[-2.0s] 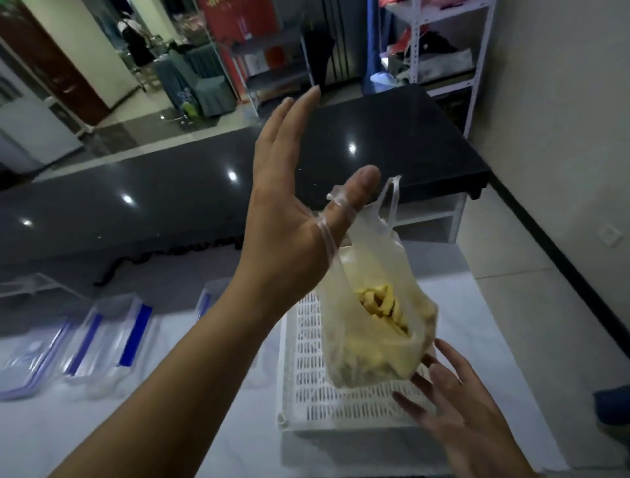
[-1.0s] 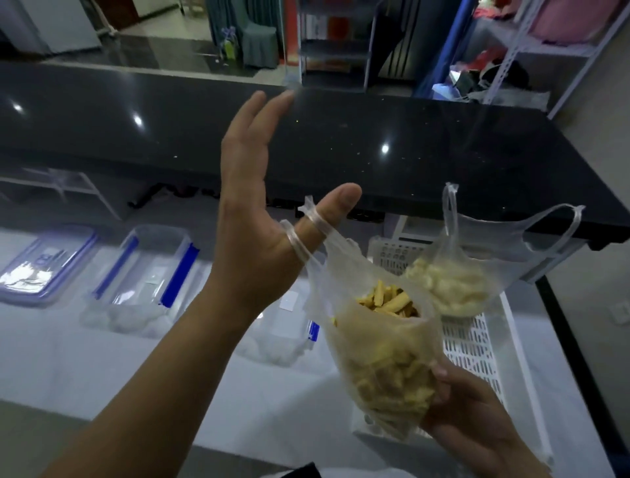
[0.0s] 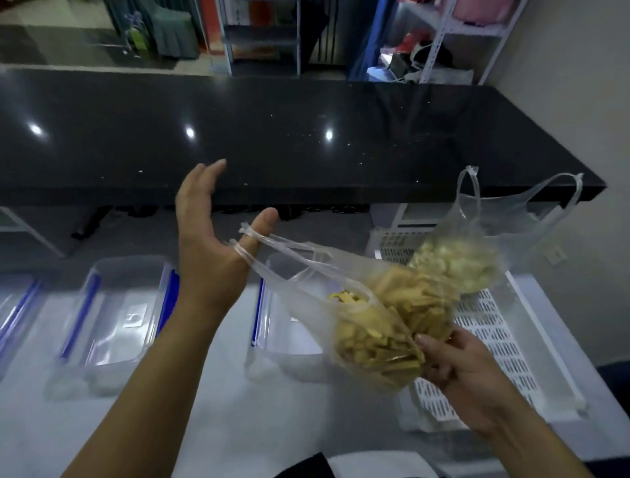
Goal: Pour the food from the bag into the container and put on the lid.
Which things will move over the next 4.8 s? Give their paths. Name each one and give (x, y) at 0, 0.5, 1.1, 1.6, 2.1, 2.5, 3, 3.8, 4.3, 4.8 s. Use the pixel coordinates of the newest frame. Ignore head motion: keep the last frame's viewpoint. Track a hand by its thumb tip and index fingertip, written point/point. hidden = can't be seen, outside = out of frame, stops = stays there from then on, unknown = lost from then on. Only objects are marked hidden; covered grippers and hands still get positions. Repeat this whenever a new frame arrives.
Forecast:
clear plastic bag of yellow sticks: (374, 315) (381, 298) (388, 290) (380, 304) (376, 308) (378, 308) (370, 303) (375, 303) (374, 294) (389, 294)
clear container with blue clips: (290, 320) (290, 320) (304, 313) (303, 309) (305, 311) (302, 319) (308, 338) (308, 343) stops
left hand: (268, 212)/(225, 168) (261, 237)/(242, 212) (273, 269)/(270, 253) (269, 275)/(267, 260) (269, 287)/(266, 268) (267, 312)/(259, 293) (264, 319)/(259, 297) (265, 312)/(268, 283) (264, 294)/(258, 264) (271, 312)/(271, 277)
right hand: (417, 344)/(406, 326) (422, 319)/(423, 291) (420, 297)/(419, 272) (410, 309)/(417, 279) (413, 312)/(409, 285) (411, 299)/(409, 280) (406, 292)/(404, 268) (415, 282)/(415, 266) (419, 276)/(418, 260) (434, 276)/(431, 257)

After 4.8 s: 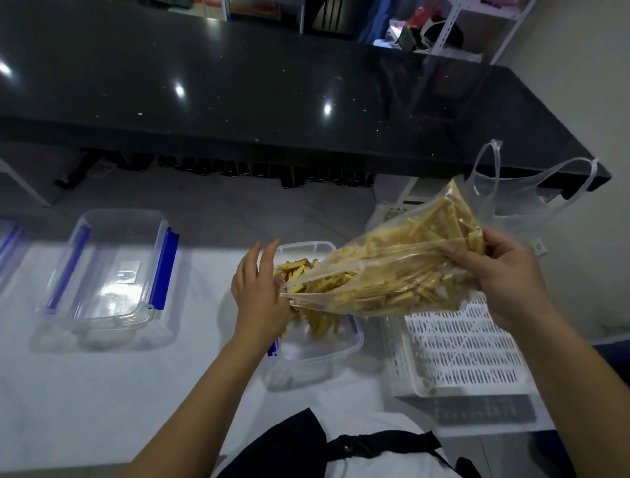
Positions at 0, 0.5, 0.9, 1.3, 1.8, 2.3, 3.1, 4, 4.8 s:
clear plastic bag of yellow sticks: (399, 264) (400, 269) (403, 268) (404, 268) (399, 270) (398, 276) (396, 248) (382, 225) (361, 216)
left hand: (274, 277)/(275, 241) (269, 290)/(271, 245) (275, 290)/(274, 246) (279, 295)/(286, 251) (287, 301)/(283, 251) (282, 294)/(283, 246) (289, 294)/(292, 259) (278, 302)/(274, 283) (254, 296)/(251, 283)
right hand: (449, 248)/(447, 229) (448, 259)/(445, 240) (454, 256)/(451, 236) (460, 254)/(458, 232) (445, 257)/(447, 233) (448, 255)/(449, 238) (437, 223)/(436, 202) (405, 198)/(398, 182) (395, 180)/(388, 162)

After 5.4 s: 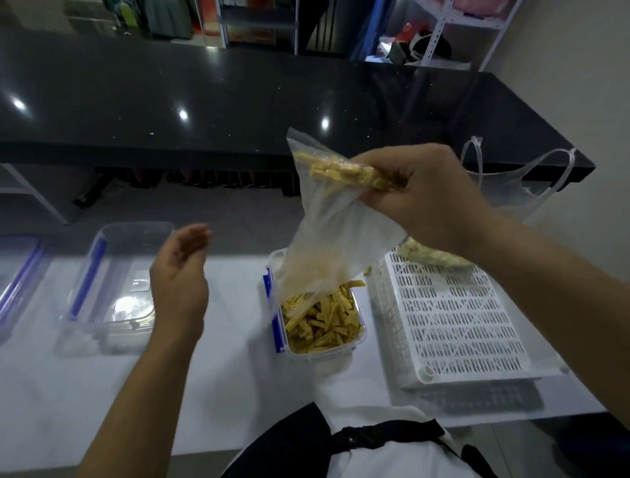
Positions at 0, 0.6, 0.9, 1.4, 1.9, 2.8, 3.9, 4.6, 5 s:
clear plastic bag of yellow sticks: (335, 222) (318, 252) (321, 249) (333, 240) (328, 235) (448, 238) (459, 320) stops
clear container with blue clips: (318, 309) (318, 309) (318, 309) (318, 309) (318, 309) (318, 309) (331, 292) (301, 289) (290, 290)
left hand: (202, 252)/(206, 226) (286, 212)/(292, 197) (272, 207)/(278, 200) (266, 207)/(271, 201) (262, 193)/(266, 187) (375, 241)/(387, 222) (381, 326)/(315, 283) (336, 323)/(272, 278) (308, 346)/(254, 284)
right hand: (355, 192)/(338, 173) (328, 227)/(310, 212) (340, 231)/(327, 208) (384, 198)/(382, 191) (382, 191)/(381, 186) (526, 183)/(528, 183) (464, 342)/(449, 310) (367, 330)/(355, 295) (374, 280)/(368, 275)

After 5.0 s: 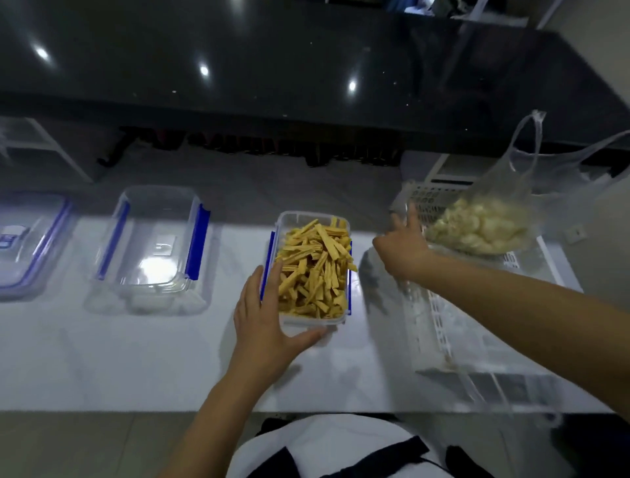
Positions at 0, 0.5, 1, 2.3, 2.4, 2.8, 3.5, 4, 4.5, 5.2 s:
clear container with blue clips: (312, 268) (303, 268) (306, 268) (303, 273) (301, 272) (304, 273) (307, 271) (303, 268) (303, 264) (299, 271)
clear lid with blue rim and label: (22, 241) (22, 241) (22, 241) (22, 241) (22, 241) (22, 241) (22, 241) (22, 241) (22, 241) (10, 237)
left hand: (328, 326)/(276, 259) (298, 315)/(268, 254) (257, 279)/(265, 257) (276, 292)/(274, 261) (274, 294)/(277, 269) (289, 272)/(279, 238) (305, 270)/(306, 240) (288, 296)/(271, 260) (192, 279)/(160, 235) (51, 271)/outside
right hand: (397, 261)/(391, 256) (378, 250)/(378, 238) (321, 276)/(362, 238) (286, 250)/(296, 224) (288, 261)/(297, 231) (296, 244)/(312, 217) (317, 286)/(334, 253) (300, 263)/(318, 234) (268, 278)/(284, 234) (145, 316)/(151, 271)

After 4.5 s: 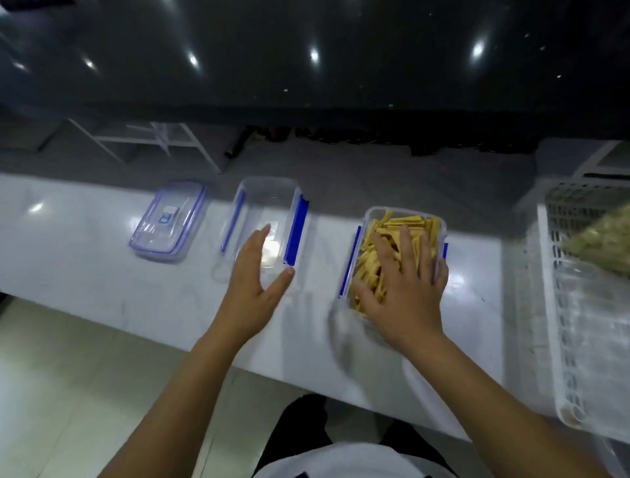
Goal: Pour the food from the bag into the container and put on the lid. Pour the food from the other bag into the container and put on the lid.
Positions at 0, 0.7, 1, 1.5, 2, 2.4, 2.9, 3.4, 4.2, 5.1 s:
clear plastic bag of pale chunks: (605, 239) (605, 239) (605, 239) (605, 239) (605, 239) (605, 239) (605, 239) (605, 239) (605, 239) outside
clear container with blue clips: (396, 264) (391, 271) (391, 271) (391, 271) (391, 271) (394, 275) (391, 272) (393, 271) (447, 277) (499, 247)
clear lid with blue rim and label: (168, 218) (158, 215) (143, 194) (350, 249) (397, 260) (401, 263) (397, 263) (396, 263) (455, 269) (478, 259)
left hand: (290, 268)/(267, 226) (191, 244)/(158, 207) (188, 229)/(150, 185) (361, 309)/(340, 230) (377, 280)/(367, 251) (354, 273)/(360, 249) (357, 269)/(345, 248) (358, 266)/(352, 242) (417, 277)/(408, 252) (629, 186)/outside
right hand: (359, 276)/(379, 233) (251, 292)/(258, 253) (247, 277)/(259, 240) (376, 285)/(409, 236) (422, 276)/(439, 240) (427, 272)/(436, 245) (427, 272)/(447, 250) (427, 270)/(431, 257) (461, 308)/(475, 271) outside

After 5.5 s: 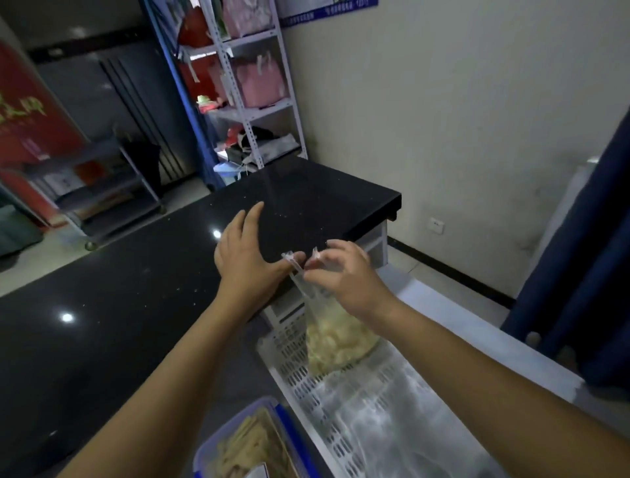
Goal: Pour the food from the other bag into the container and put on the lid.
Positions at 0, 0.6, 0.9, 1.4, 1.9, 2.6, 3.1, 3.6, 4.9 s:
clear plastic bag of pale chunks: (337, 330) (335, 335) (318, 326) (342, 376) (259, 419) outside outside outside outside
left hand: (299, 252)/(260, 201) (299, 257)/(272, 193) (303, 265)/(269, 207) (294, 227)/(175, 147) (216, 251)/(32, 158) outside outside outside outside
right hand: (300, 271)/(303, 270) (287, 283)/(290, 286) (297, 209)/(296, 235) (274, 235)/(282, 275) (342, 415)/(323, 401) outside outside outside outside

